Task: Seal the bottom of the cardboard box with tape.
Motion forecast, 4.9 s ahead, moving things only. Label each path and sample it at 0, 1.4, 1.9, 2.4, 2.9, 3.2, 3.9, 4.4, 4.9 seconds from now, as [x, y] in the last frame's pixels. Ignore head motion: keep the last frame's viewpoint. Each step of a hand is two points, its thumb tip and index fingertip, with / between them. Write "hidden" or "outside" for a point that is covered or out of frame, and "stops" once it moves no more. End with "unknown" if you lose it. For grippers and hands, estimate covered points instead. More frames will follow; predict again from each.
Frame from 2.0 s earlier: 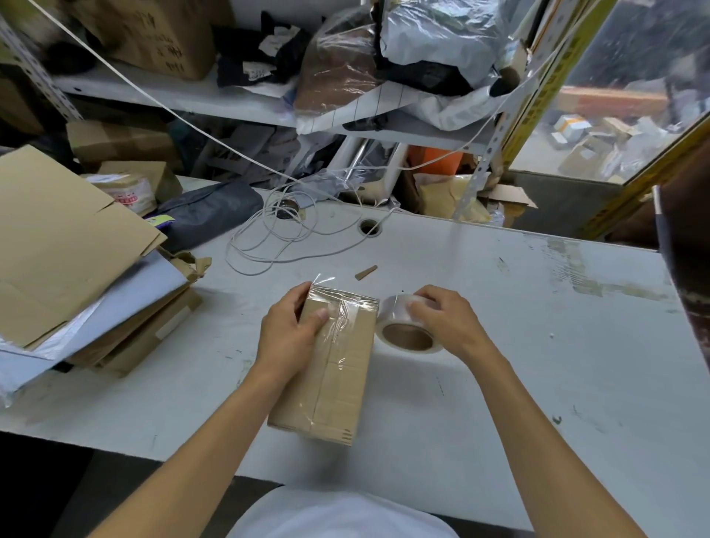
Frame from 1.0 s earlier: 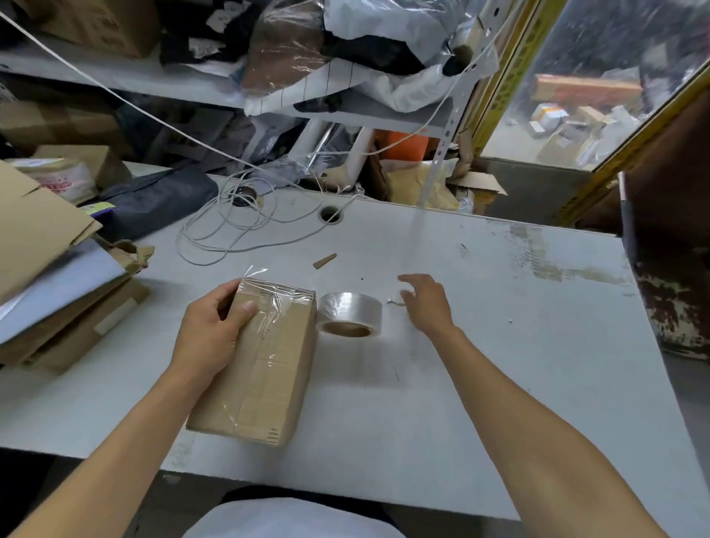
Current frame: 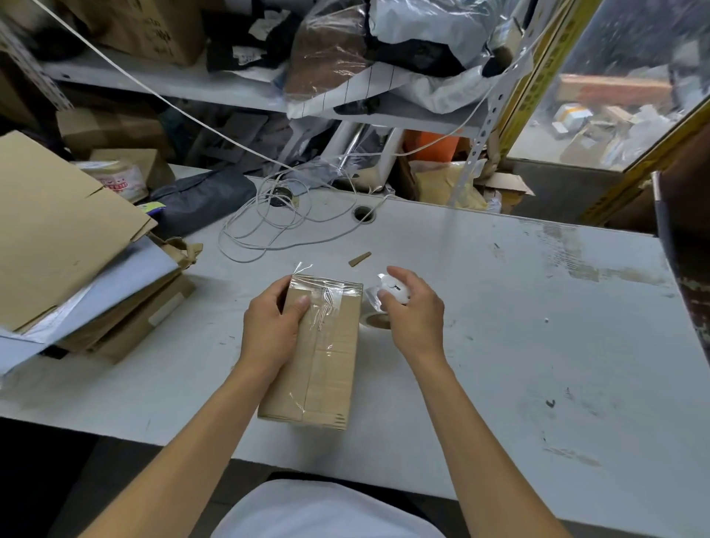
small brown cardboard box: [316, 353] [313, 352] [319, 373] [327, 379] [331, 386] [326, 421] [326, 433] [325, 429] [334, 409]
small white oval cutter: [393, 291] hidden hidden hidden hidden [406, 321] stops
left hand: [304, 293]/[308, 274] [307, 295]/[306, 273] [306, 311]/[305, 287] [310, 322]/[301, 292] [306, 322]/[303, 295] [307, 329]/[304, 314] [315, 306]/[305, 305] [316, 303]/[317, 301] [311, 321]/[317, 294]
right hand: [383, 290]/[387, 267] [402, 309]/[405, 318] [364, 300]/[368, 299] [366, 303]/[362, 303] [359, 310]/[354, 303] [355, 330]/[345, 324] [340, 311]/[360, 316] [329, 322]/[328, 309] [317, 329]/[356, 309]

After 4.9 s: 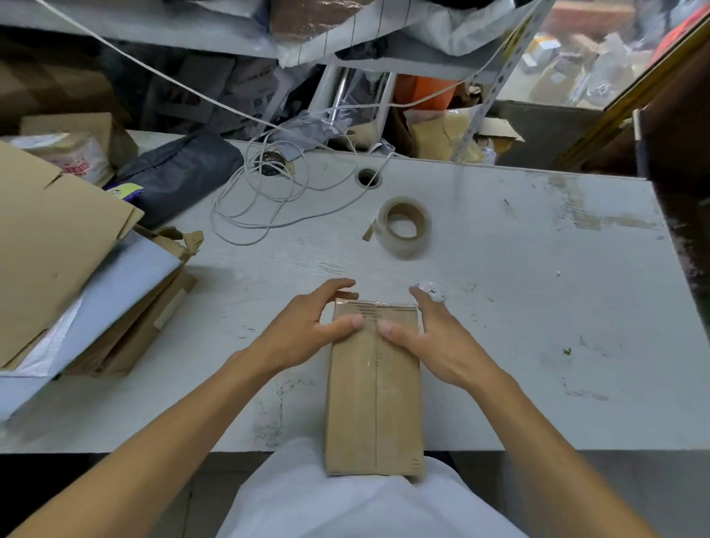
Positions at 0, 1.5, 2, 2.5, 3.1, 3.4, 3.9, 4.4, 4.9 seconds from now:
small brown cardboard box: [375, 389] [382, 327] [386, 335] stops
roll of clear tape: [404, 225] [404, 224] [440, 193] [448, 263] [454, 297] [447, 306] [466, 299] [438, 303] [500, 252]
left hand: [366, 316]/[358, 282] [403, 333]/[341, 247] [393, 199]/[380, 160] [395, 231]/[390, 235] [394, 284]/[392, 263] [384, 305]/[396, 284] [418, 311]/[412, 284] [374, 266]/[378, 280] [341, 225]/[343, 232]
right hand: [376, 325]/[399, 292] [412, 251]/[405, 244] [441, 232]/[438, 213] [481, 252]/[457, 242] [470, 287]/[473, 248] [455, 241]/[473, 246] [474, 225]/[491, 252] [434, 330]/[435, 307] [473, 232]/[491, 240]

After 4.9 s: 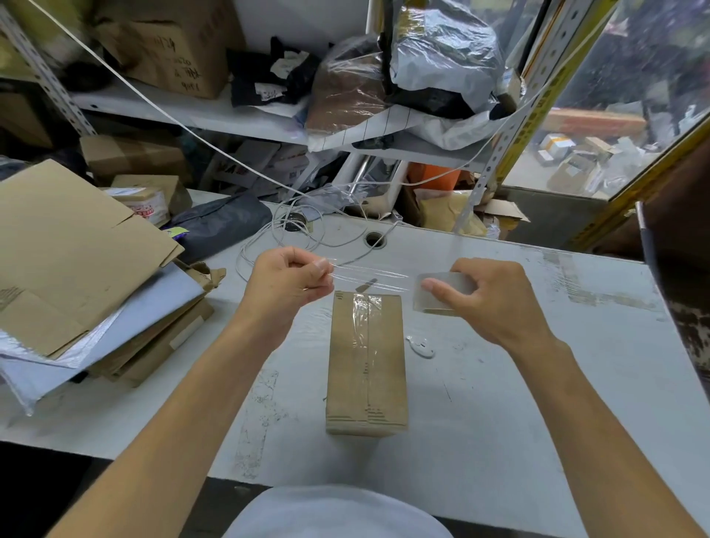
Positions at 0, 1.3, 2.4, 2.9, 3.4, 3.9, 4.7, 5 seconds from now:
small brown cardboard box: [366, 362] [364, 365] [326, 365] [325, 366] [328, 366] [328, 367] [331, 373] [339, 395]
roll of clear tape: [444, 294] [421, 310] [389, 278] stops
small white oval cutter: [420, 346] [420, 346] hidden [444, 319] [393, 315] [400, 345] hidden hidden
left hand: [324, 263]/[323, 268] [329, 295]/[314, 299] [322, 307]/[324, 292] [322, 306]/[323, 291] [321, 307]/[322, 290] [323, 307]/[323, 290] [323, 314]/[322, 296] [328, 330]/[320, 308]
right hand: [425, 277]/[450, 289] [393, 290]/[421, 307] [443, 323]/[439, 318] [445, 321]/[452, 324] [397, 309]/[401, 306] [400, 340]/[402, 338] [393, 316]/[391, 321] [379, 325]/[377, 319]

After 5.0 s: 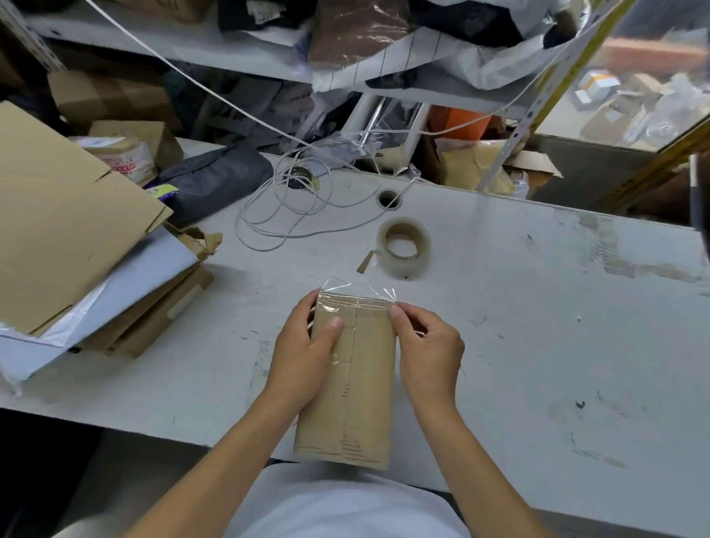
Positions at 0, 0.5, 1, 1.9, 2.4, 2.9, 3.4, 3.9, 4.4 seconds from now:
small brown cardboard box: [348, 379] [349, 380] [347, 366] [345, 344] [344, 343] [343, 337] [346, 365] [351, 394] [333, 292]
left hand: [335, 313]/[327, 285] [339, 323]/[335, 298] [338, 303]/[321, 313] [342, 289]/[343, 295] [329, 300]/[340, 294] [330, 294]/[326, 297] [327, 298]/[331, 287] [358, 332]/[358, 320] [295, 296]/[255, 234]
right hand: [394, 307]/[393, 301] [391, 311]/[384, 306] [373, 308]/[388, 320] [356, 304]/[352, 305] [365, 306]/[352, 309] [376, 308]/[364, 306] [373, 297]/[354, 301] [328, 294]/[359, 315] [397, 331]/[407, 267]

